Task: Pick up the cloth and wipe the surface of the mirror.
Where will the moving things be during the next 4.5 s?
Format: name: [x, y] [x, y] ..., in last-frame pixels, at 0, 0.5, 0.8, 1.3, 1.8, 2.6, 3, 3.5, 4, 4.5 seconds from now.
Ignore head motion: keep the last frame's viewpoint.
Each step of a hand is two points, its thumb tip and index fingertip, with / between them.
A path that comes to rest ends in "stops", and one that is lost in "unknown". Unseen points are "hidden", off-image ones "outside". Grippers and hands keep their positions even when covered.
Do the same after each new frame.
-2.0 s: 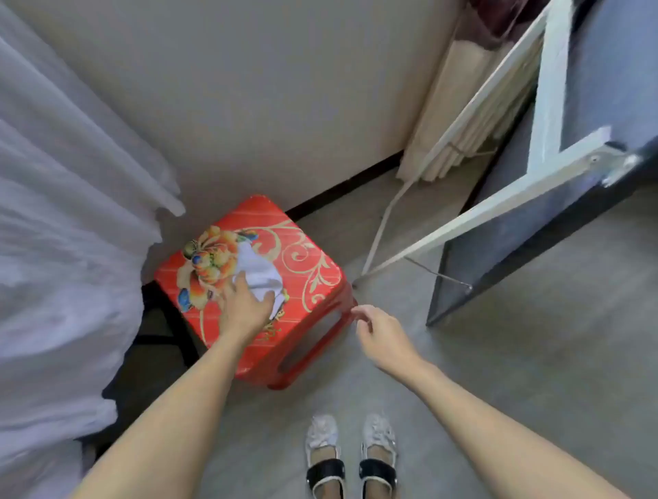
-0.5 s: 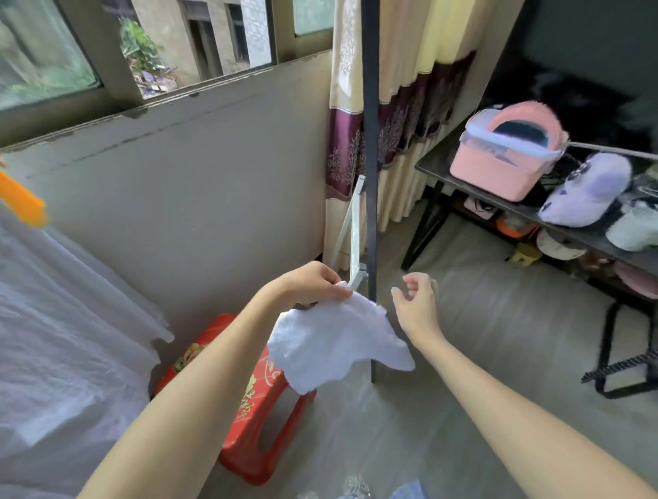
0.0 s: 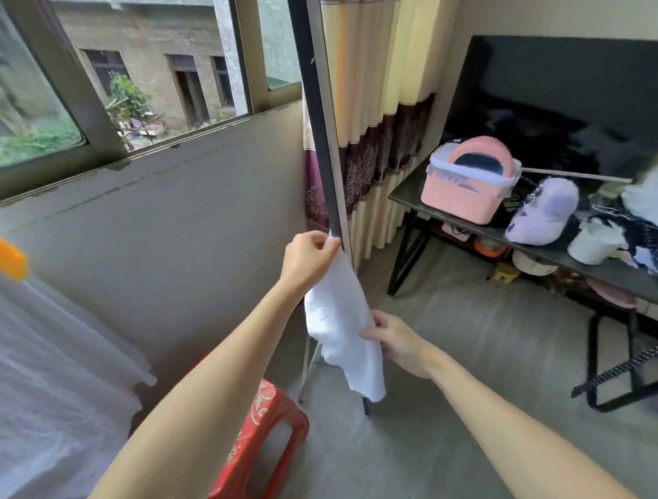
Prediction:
white cloth: [342, 321] [389, 306] [386, 252] [353, 69] outside outside [326, 25] [338, 71] [335, 83] outside
left hand: [332, 236]/[328, 256] [324, 257]/[319, 258] [312, 193]/[312, 194] outside outside outside outside outside outside outside
right hand: [352, 325]/[342, 321] [382, 271]/[376, 273] [394, 212]/[395, 201] [368, 21]/outside outside outside outside [346, 22]/[342, 32] [338, 39]/[332, 46] outside

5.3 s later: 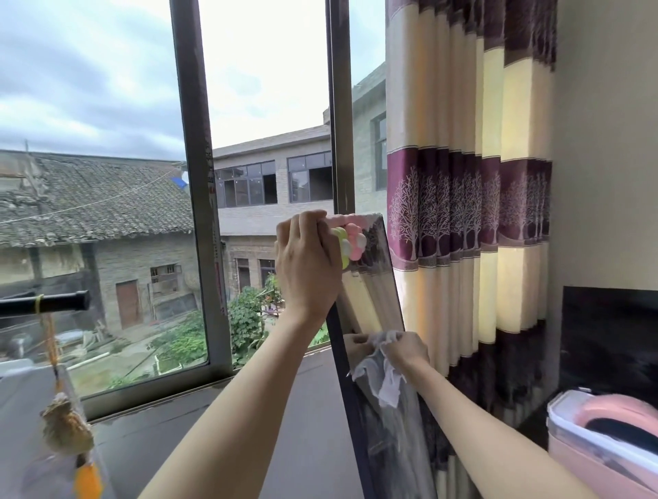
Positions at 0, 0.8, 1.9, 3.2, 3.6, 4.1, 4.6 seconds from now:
white cloth: [389, 370] [368, 240] [378, 274] [382, 251] [393, 252] [394, 268] [399, 304]
left hand: [323, 224]/[324, 220] [326, 221]/[326, 224] [360, 217]/[357, 220] [370, 221]/[365, 221] [369, 227]/[357, 210] [369, 229]/[353, 212] [369, 230]/[356, 215]
right hand: [393, 342]/[391, 360] [367, 243]/[356, 225] [379, 269]/[364, 269] [383, 255]/[375, 241] [403, 249]/[390, 236] [395, 262]/[386, 262] [395, 286]/[393, 291]

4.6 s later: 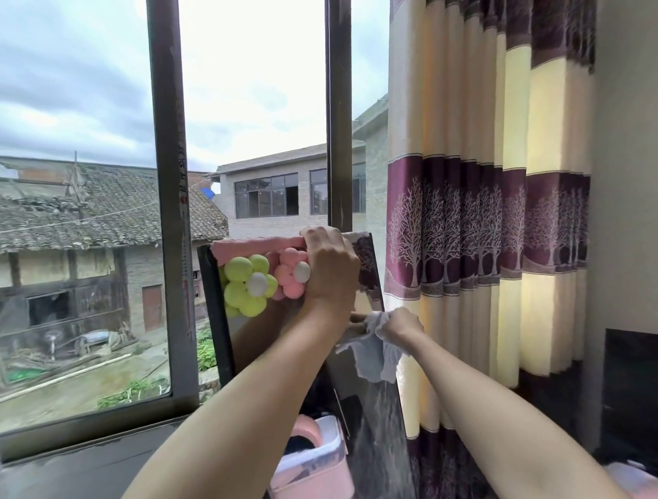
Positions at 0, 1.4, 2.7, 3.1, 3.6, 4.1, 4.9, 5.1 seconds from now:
white cloth: [387, 345] [394, 411] [380, 468] [357, 372] [330, 371] outside [348, 333] [332, 288]
left hand: [338, 254]/[324, 234] [338, 258]/[325, 231] [341, 274]/[322, 229] [328, 263]/[305, 234] [285, 267]/[257, 237] [220, 375]/[200, 290] [243, 256]/[235, 225] [244, 265]/[240, 250]
right hand: [382, 322]/[381, 326] [387, 385]/[382, 389] [377, 434]/[373, 429] [349, 372]/[340, 357] [342, 354]/[329, 332] outside [353, 325]/[347, 291] [337, 279]/[329, 254]

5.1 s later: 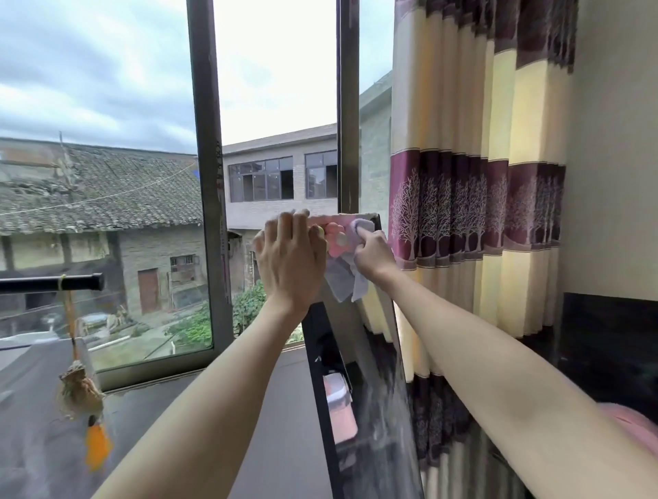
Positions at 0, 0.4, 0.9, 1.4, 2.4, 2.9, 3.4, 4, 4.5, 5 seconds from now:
white cloth: [356, 252] [362, 288] [376, 374] [371, 439] [345, 416] [369, 408] [371, 418] outside [410, 496] outside
left hand: [311, 231]/[303, 223] [310, 230]/[303, 223] [309, 244]/[286, 209] [312, 322]/[296, 288] [312, 390]/[302, 350] [322, 382]/[305, 348] [323, 386]/[307, 353] [323, 406]/[311, 366] [347, 471]/[351, 458] outside
right hand: [360, 246]/[352, 229] [363, 269]/[359, 271] [377, 352]/[377, 352] [370, 407]/[370, 412] [342, 432]/[342, 394] [376, 405]/[373, 378] [383, 415]/[372, 397] [394, 486]/[383, 481] [430, 445]/[413, 441] [433, 414]/[423, 404]

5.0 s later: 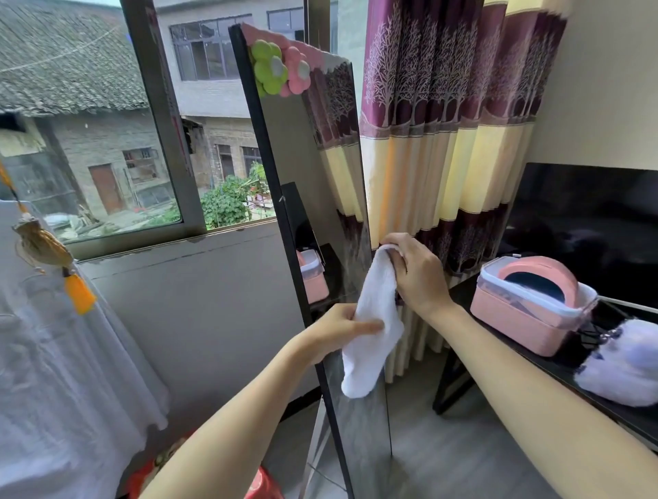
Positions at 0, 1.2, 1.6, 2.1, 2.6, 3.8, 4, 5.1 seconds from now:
white cloth: [373, 321] [345, 190] [323, 233] [342, 185] [359, 275] [369, 301] [373, 270] [400, 278]
left hand: [386, 324]/[384, 320] [277, 193]/[264, 178] [274, 187]/[275, 172] [282, 201]/[284, 204] [297, 234]/[289, 226] [298, 234]/[288, 228] [297, 236]/[284, 220] [400, 277]/[396, 282]
right hand: [390, 244]/[383, 242] [355, 179]/[358, 169] [322, 262]/[320, 215] [351, 204]/[343, 173] [370, 274]/[364, 257] [368, 291]/[367, 291] [380, 268]/[379, 256] [406, 267]/[399, 256]

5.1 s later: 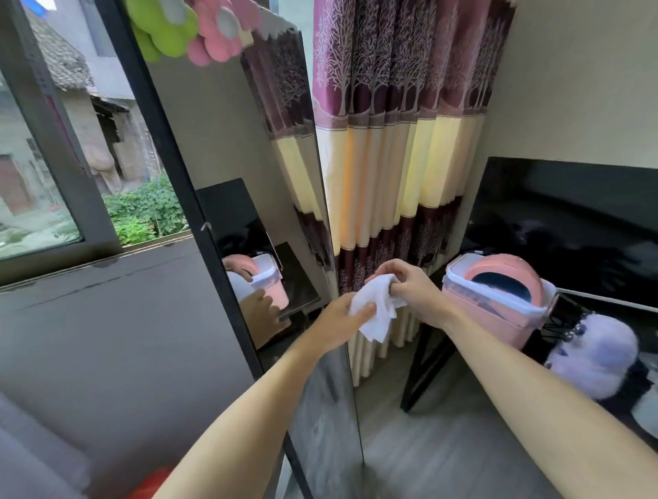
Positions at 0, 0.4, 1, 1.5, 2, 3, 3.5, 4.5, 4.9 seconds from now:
white cloth: [376, 305] [367, 272] [332, 173] [339, 248] [341, 307] [340, 242] [347, 292] [337, 245] [325, 319]
left hand: [377, 304]/[371, 308] [365, 273]/[352, 265] [287, 195]/[290, 191] [323, 242]/[317, 220] [323, 246]/[317, 226] [326, 292]/[325, 273] [326, 279]/[324, 257] [330, 320]/[331, 296] [319, 344]/[318, 318]
right hand: [382, 291]/[373, 279] [373, 269]/[363, 266] [342, 174]/[337, 174] [350, 241]/[345, 245] [352, 298]/[347, 296] [348, 238]/[344, 235] [352, 273]/[350, 274] [341, 236]/[339, 226] [336, 320]/[320, 314]

